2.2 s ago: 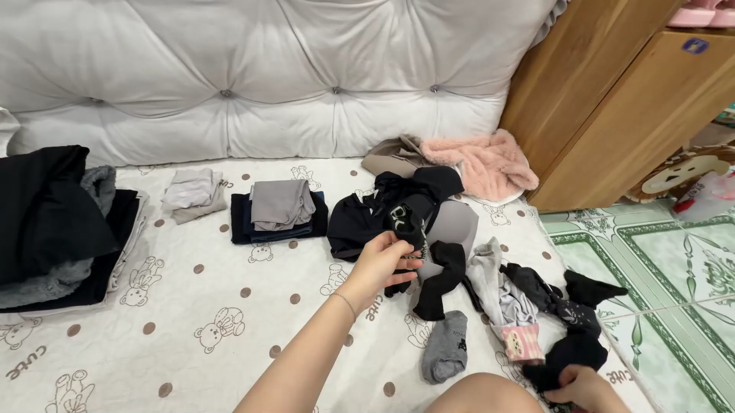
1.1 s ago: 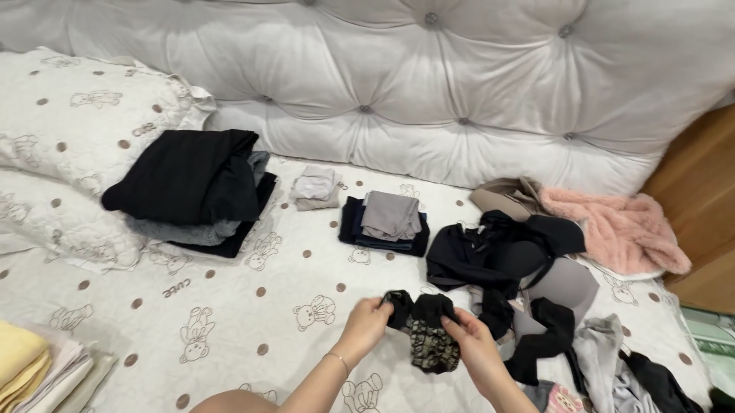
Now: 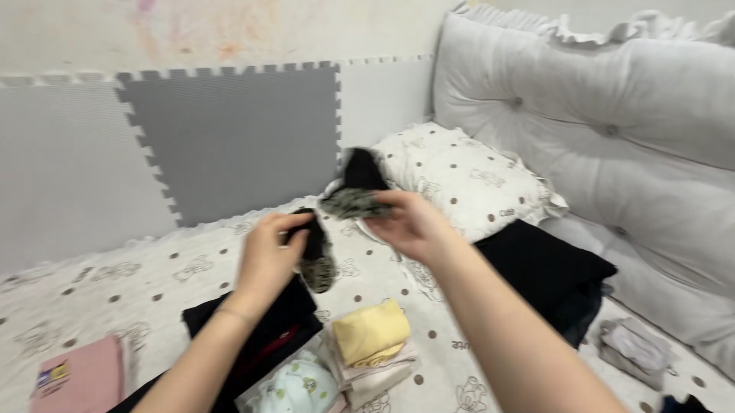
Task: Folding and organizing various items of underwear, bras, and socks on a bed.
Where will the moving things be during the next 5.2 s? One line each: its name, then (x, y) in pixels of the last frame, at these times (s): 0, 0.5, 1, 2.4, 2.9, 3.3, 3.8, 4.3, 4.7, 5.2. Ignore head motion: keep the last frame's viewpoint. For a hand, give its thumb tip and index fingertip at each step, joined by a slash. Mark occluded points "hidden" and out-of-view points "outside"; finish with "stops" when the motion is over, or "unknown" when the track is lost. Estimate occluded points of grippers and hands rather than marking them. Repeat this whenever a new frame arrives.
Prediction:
black and olive patterned sock: (312, 250) (333, 267) (363, 260) (475, 242) (590, 284) (576, 291) (556, 276) (570, 279) (538, 272) (615, 323)
black and olive patterned sock: (357, 188) (317, 221) (345, 225) (475, 242) (590, 284) (576, 291) (556, 276) (570, 279) (538, 272) (615, 323)
left hand: (302, 232)/(312, 215) (305, 246)/(307, 246) (334, 245)/(335, 225) (456, 269)/(491, 239) (593, 269)/(551, 275) (574, 288)/(563, 307) (551, 271)/(540, 297) (576, 278)/(546, 292) (540, 285)/(510, 290) (595, 328)/(567, 333)
right hand: (373, 194)/(370, 191) (329, 227)/(332, 216) (368, 230)/(363, 218) (459, 241)/(475, 226) (622, 291)/(592, 265) (592, 319)/(573, 294) (599, 301)/(579, 278) (589, 275)/(579, 262) (590, 289)/(579, 277) (678, 361)/(666, 344)

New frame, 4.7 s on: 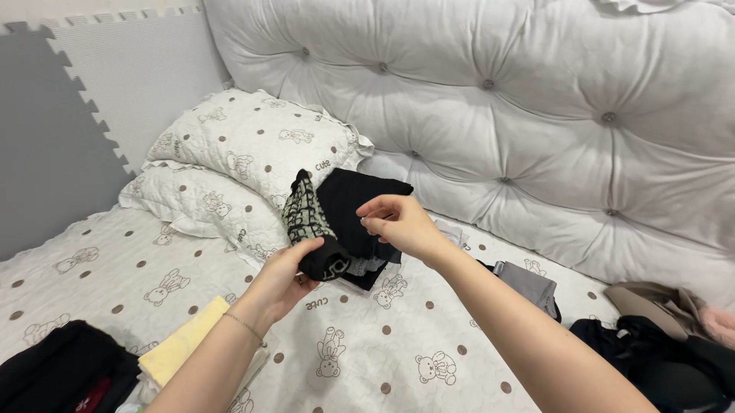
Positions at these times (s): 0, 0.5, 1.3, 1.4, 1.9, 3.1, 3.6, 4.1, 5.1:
black and olive patterned sock: (311, 227) (386, 245) (443, 289) (442, 296) stops
black and olive patterned sock: (311, 227) (386, 245) (443, 289) (442, 296) stops
plain black sock: hidden hidden hidden hidden outside (607, 408) (599, 369) (602, 398) outside
left hand: (328, 236)/(314, 248) (384, 253)/(372, 264) (434, 301)/(420, 314) (431, 314)/(409, 323) (485, 342)/(470, 327) (553, 365)/(542, 360) (485, 294)/(477, 292) (543, 344)/(520, 321) (550, 407)/outside
right hand: (367, 223)/(360, 214) (437, 254)/(431, 243) (532, 318)/(525, 305) (536, 327)/(529, 315) (550, 363)/(542, 352) outside outside outside/(644, 407) outside

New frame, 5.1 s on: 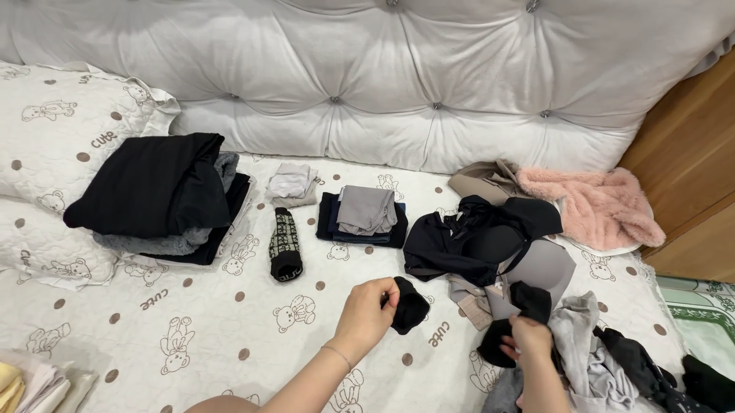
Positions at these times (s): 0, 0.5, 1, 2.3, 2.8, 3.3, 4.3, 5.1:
plain black sock: (408, 306) (406, 306) (391, 331) (392, 305) (441, 314) (407, 296) (436, 309) (376, 306)
plain black sock: (523, 315) (454, 279) (395, 304) (399, 299) (441, 313) (412, 293) (436, 309) (376, 305)
left hand: (379, 311)/(392, 310) (400, 319)/(412, 299) (403, 356)/(405, 338) (384, 274)/(400, 268) (429, 317)/(448, 302) (400, 266)/(411, 249) (456, 368)/(498, 360) (391, 291)/(394, 305)
right hand: (512, 315)/(512, 318) (457, 312)/(475, 284) (401, 345)/(410, 350) (407, 300)/(406, 294) (451, 305)/(448, 317) (439, 310)/(443, 262) (452, 317)/(457, 304) (396, 344)/(390, 331)

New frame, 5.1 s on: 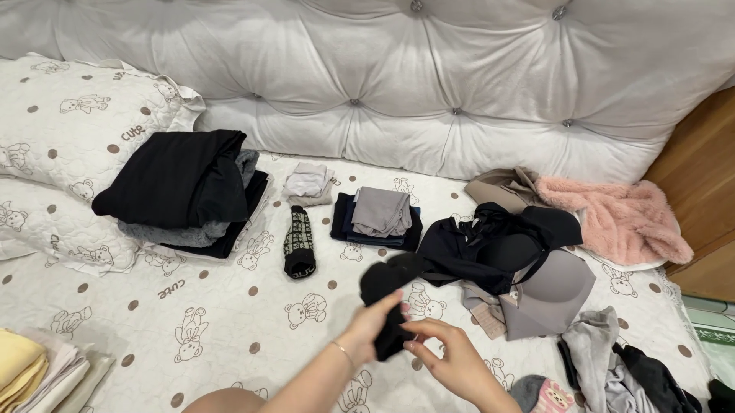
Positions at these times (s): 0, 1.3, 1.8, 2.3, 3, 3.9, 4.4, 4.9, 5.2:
plain black sock: (387, 304) (264, 246) (274, 270) stops
plain black sock: (387, 304) (264, 246) (274, 270) stops
white and grey sock: (591, 344) (591, 344) (591, 344) (598, 348) (532, 285) (469, 305) (472, 317) (444, 300) (474, 299)
white and grey sock: (622, 387) (622, 387) (622, 387) (622, 387) (622, 387) (546, 312) (485, 330) (518, 306) (493, 323)
left hand: (402, 293)/(404, 307) (316, 279)/(305, 259) (322, 322)/(314, 293) (492, 347)/(479, 321) (532, 333)/(504, 300) (460, 303)/(458, 306) (469, 308)/(477, 320) (438, 283)/(440, 292) (473, 295)/(481, 301)
right hand: (405, 344)/(399, 332) (459, 325)/(452, 322) (457, 327)/(454, 323) (581, 334)/(580, 338) (559, 299)/(542, 290) (575, 289)/(556, 298) (471, 304)/(467, 300) (555, 295)/(533, 305) (490, 316)/(480, 287)

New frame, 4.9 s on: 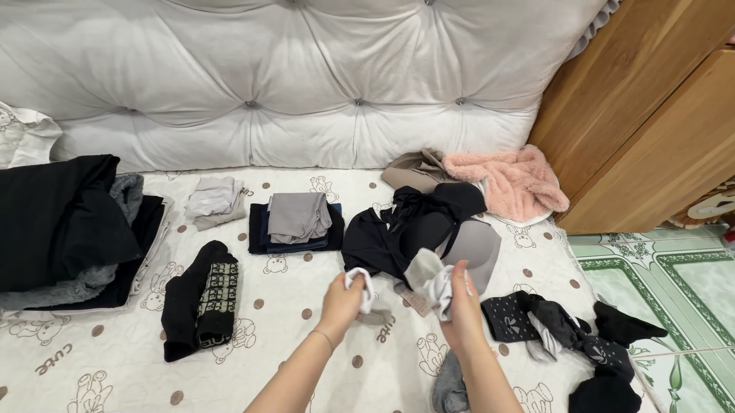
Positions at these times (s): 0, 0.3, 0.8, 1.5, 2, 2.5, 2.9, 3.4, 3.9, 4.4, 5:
white and grey sock: (363, 293) (388, 285) (372, 290) (365, 301) (357, 332) (346, 348) (361, 320) (374, 318) (357, 331) (365, 304) (385, 286)
white and grey sock: (431, 281) (408, 304) (419, 289) (384, 301) (361, 339) (346, 349) (363, 321) (378, 323) (359, 330) (365, 305) (385, 287)
left hand: (360, 275)/(365, 283) (393, 279)/(402, 283) (371, 272)/(373, 284) (340, 295)/(356, 294) (365, 332)/(376, 316) (339, 341)/(343, 327) (344, 311)/(350, 303) (343, 296)/(353, 297) (346, 290)/(351, 288) (356, 278)/(362, 277) (418, 338)/(425, 339)
right hand: (463, 262)/(447, 275) (408, 297)/(398, 270) (417, 287)/(422, 278) (384, 318)/(384, 292) (353, 355)/(355, 328) (334, 365)/(343, 353) (362, 316)/(360, 312) (375, 323)/(374, 301) (358, 319)/(357, 321) (376, 321)/(372, 289) (411, 327)/(402, 316)

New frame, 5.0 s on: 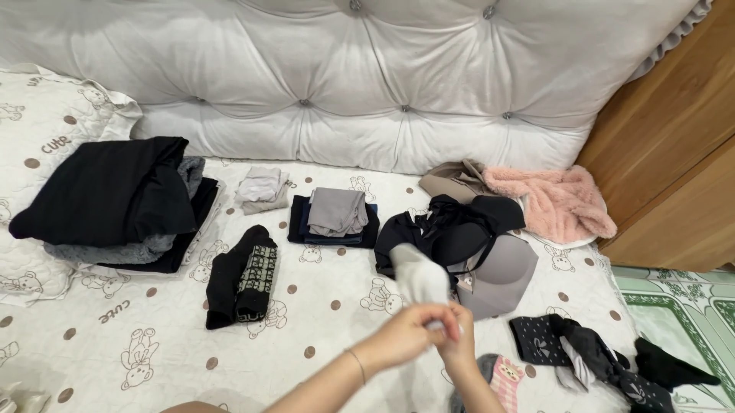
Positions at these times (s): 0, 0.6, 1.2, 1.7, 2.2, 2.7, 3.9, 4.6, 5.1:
white and grey sock: (421, 281) (391, 300) (243, 269) (238, 269) (231, 280) stops
white and grey sock: (421, 281) (391, 300) (243, 269) (238, 269) (231, 280) stops
dark dotted sock: (639, 390) (639, 390) (639, 390) (639, 390) (639, 390) (639, 390) (410, 312) (313, 274) (298, 314)
dark dotted sock: (540, 340) (540, 340) (540, 340) (540, 340) (540, 340) (540, 340) (529, 340) (407, 321) (386, 361)
left hand: (447, 337)/(455, 338) (398, 283)/(396, 291) (241, 294)/(229, 270) (245, 294)/(215, 278) (390, 299)/(380, 264) (469, 316)/(465, 297) (425, 303)/(413, 295) (323, 276)/(330, 260) (283, 317)/(289, 320)
right hand: (438, 329)/(430, 317) (414, 326)/(400, 281) (395, 317)/(385, 312) (396, 317)/(389, 317) (511, 290)/(508, 281) (592, 338)/(588, 334) (529, 369)/(524, 348) (436, 284)/(437, 276) (386, 379)/(380, 360)

